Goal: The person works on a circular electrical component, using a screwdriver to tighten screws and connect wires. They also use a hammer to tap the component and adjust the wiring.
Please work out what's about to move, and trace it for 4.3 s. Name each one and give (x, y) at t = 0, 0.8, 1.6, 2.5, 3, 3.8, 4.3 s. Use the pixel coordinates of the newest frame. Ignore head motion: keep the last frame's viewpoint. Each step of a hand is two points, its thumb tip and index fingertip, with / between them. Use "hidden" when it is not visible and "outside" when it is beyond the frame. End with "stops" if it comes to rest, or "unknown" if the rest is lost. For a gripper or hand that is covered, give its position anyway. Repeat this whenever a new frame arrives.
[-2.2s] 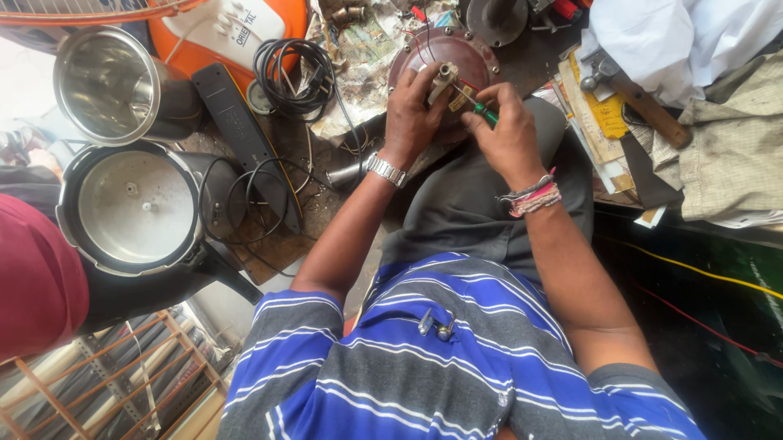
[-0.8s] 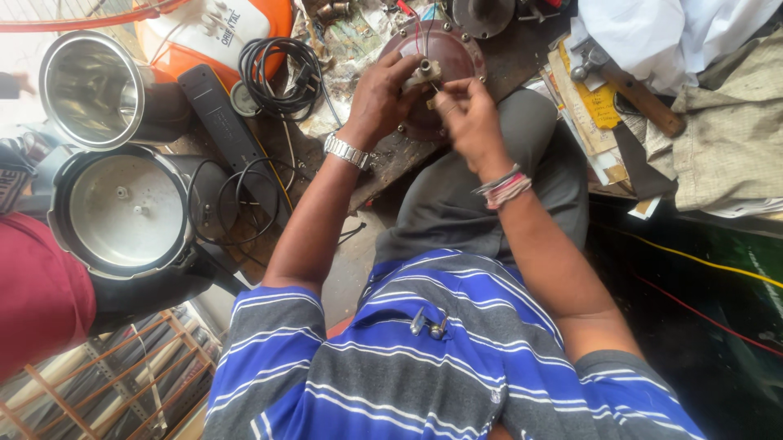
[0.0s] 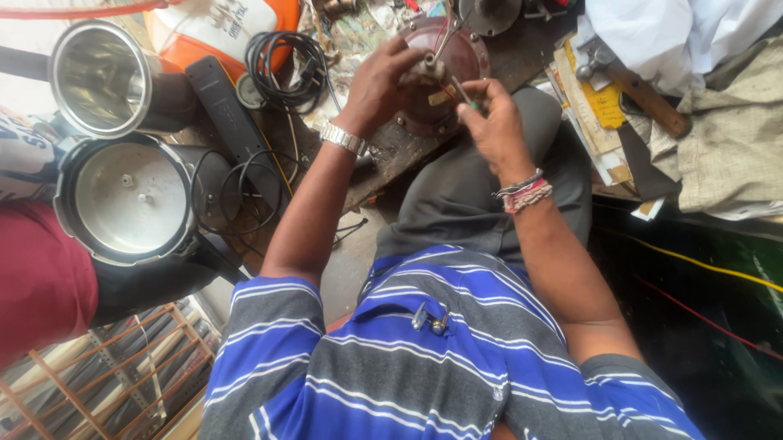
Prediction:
green-handled screwdriver: (469, 101) (481, 97) (476, 97) (478, 96) (477, 97) (476, 83) (499, 101)
left hand: (421, 83)/(427, 56) (437, 99)/(426, 97) (438, 97)/(434, 88) (435, 94)/(435, 83) (433, 70)/(411, 52) (424, 59)/(419, 54) (414, 80)/(398, 56)
right hand: (458, 104)/(461, 90) (480, 95)/(483, 92) (479, 93)/(478, 97) (480, 92)/(479, 95) (484, 89)/(478, 93) (477, 86)/(487, 67) (493, 106)/(501, 97)

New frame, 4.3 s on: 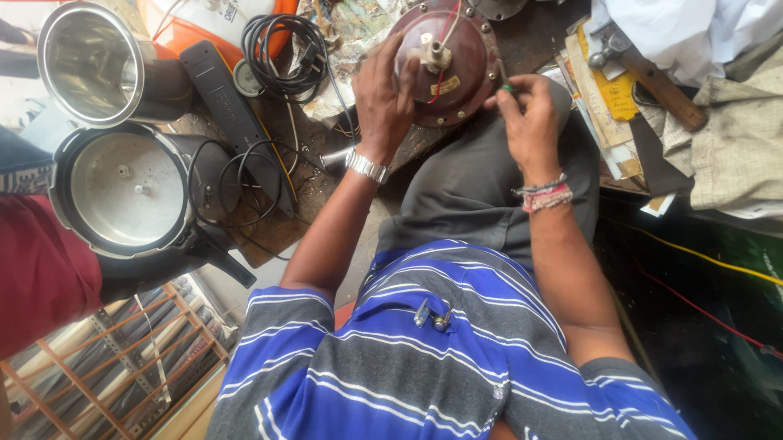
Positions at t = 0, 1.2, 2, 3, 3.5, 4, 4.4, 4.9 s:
green-handled screwdriver: (507, 87) (490, 119) (492, 112) (483, 113) (483, 116) (485, 111) (492, 101) (473, 116)
white cylindrical capacitor with wires: hidden hidden hidden (316, 106) (348, 80) (379, 54) (405, 34) (403, 50)
left hand: (417, 64)/(401, 37) (415, 140)/(408, 133) (398, 87)/(368, 49) (319, 121)/(327, 118) (307, 132)/(300, 127) (422, 10)/(408, 19) (427, 34)/(403, 36) (421, 39)/(402, 46)
right hand: (500, 93)/(508, 82) (484, 121)/(490, 109) (483, 117)/(495, 101) (475, 116)/(483, 102) (474, 117)/(481, 103) (478, 114)/(486, 100) (479, 99)/(493, 89) (448, 107)/(463, 98)

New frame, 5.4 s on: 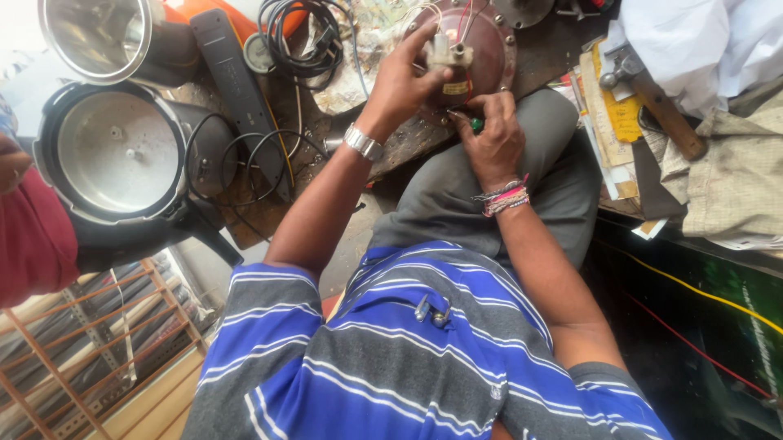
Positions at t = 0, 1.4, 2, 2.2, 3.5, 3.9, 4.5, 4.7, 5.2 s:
green-handled screwdriver: (472, 121) (544, 104) (536, 68) (537, 67) (488, 86) (489, 85) (490, 82) (487, 84) (485, 86)
white cylindrical capacitor with wires: (439, 46) (478, 40) stops
left hand: (449, 69)/(434, 21) (446, 94)/(448, 80) (443, 91)/(447, 86) (447, 91)/(449, 88) (463, 82)/(465, 79) (460, 78)/(459, 85) (464, 83)/(459, 77) (466, 78)/(463, 86) (463, 71)/(461, 70)
right hand: (452, 110)/(474, 103) (517, 86)/(522, 83) (513, 56)/(520, 54) (519, 55)/(526, 58) (470, 87)/(477, 76) stops

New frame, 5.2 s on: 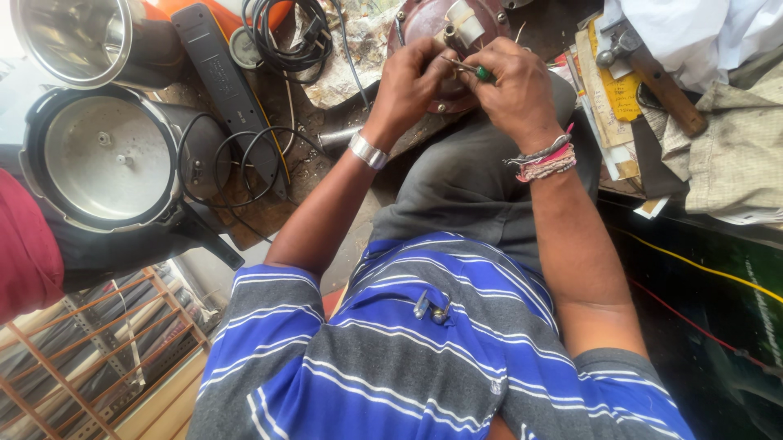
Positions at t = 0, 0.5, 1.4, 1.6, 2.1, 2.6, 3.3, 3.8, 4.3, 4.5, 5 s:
green-handled screwdriver: (475, 70) (478, 69) (475, 73) (480, 71) (480, 70) (478, 78) (481, 72) (480, 88) (501, 78) (497, 72) (482, 61)
white cylindrical capacitor with wires: (465, 21) (465, 21) (465, 21) (465, 21) (465, 21) (465, 21) (465, 21) (465, 21) (475, 26) (461, 16) (429, 45)
left hand: (451, 55)/(449, 54) (455, 78)/(451, 69) (444, 64)/(443, 75) (446, 77)/(438, 68) (450, 71)/(451, 67) (454, 78)/(449, 60) (449, 76)/(449, 62) (445, 79)/(446, 88) (458, 46)/(478, 8) (448, 49)/(455, 4) (434, 58)/(442, 6)
right hand: (459, 74)/(466, 63) (461, 74)/(466, 64) (466, 71)/(464, 63) (465, 71)/(468, 63) (470, 68)/(466, 58) (463, 78)/(464, 61) (461, 70)/(465, 58) (469, 83)/(466, 73) (479, 70)/(484, 61) (481, 62)/(486, 50) (480, 59)/(474, 40)

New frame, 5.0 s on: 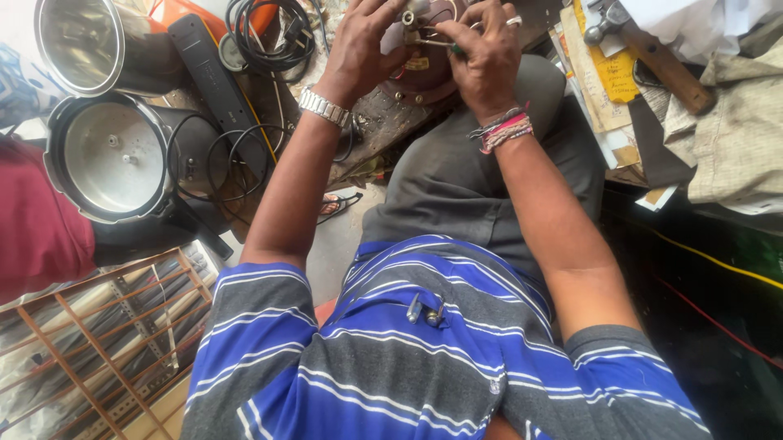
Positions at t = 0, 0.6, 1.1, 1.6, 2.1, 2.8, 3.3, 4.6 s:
green-handled screwdriver: (451, 46) (440, 47) (453, 72) (452, 71) (444, 58) (452, 64) (479, 46) (444, 47)
left hand: (406, 48)/outside (402, 47)/outside (418, 43)/outside (418, 40)/outside (417, 37)/outside (417, 40)/outside (418, 38)/outside (410, 44)/outside
right hand: (451, 45)/(440, 25) (448, 45)/(430, 24) (445, 70)/(450, 51) (440, 69)/(445, 57) (449, 51)/(448, 58) (436, 64)/(459, 38) (468, 46)/(473, 30) (460, 33)/(446, 32)

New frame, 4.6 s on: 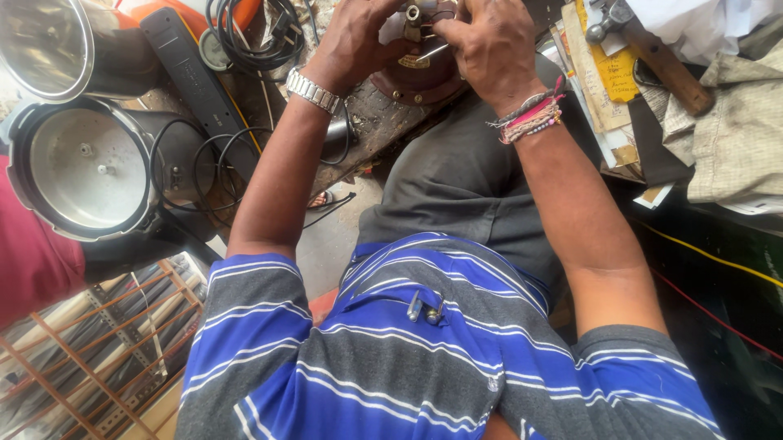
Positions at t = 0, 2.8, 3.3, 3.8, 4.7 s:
green-handled screwdriver: (443, 49) (474, 68) (472, 57) (459, 49) (468, 60)
round maroon fan motor: (420, 49) hidden hidden hidden (441, 45)
right hand: (459, 34)/(445, 34) (464, 66)/(474, 54) (459, 59)/(478, 42) (459, 49)/(470, 46) (460, 61)/(472, 51)

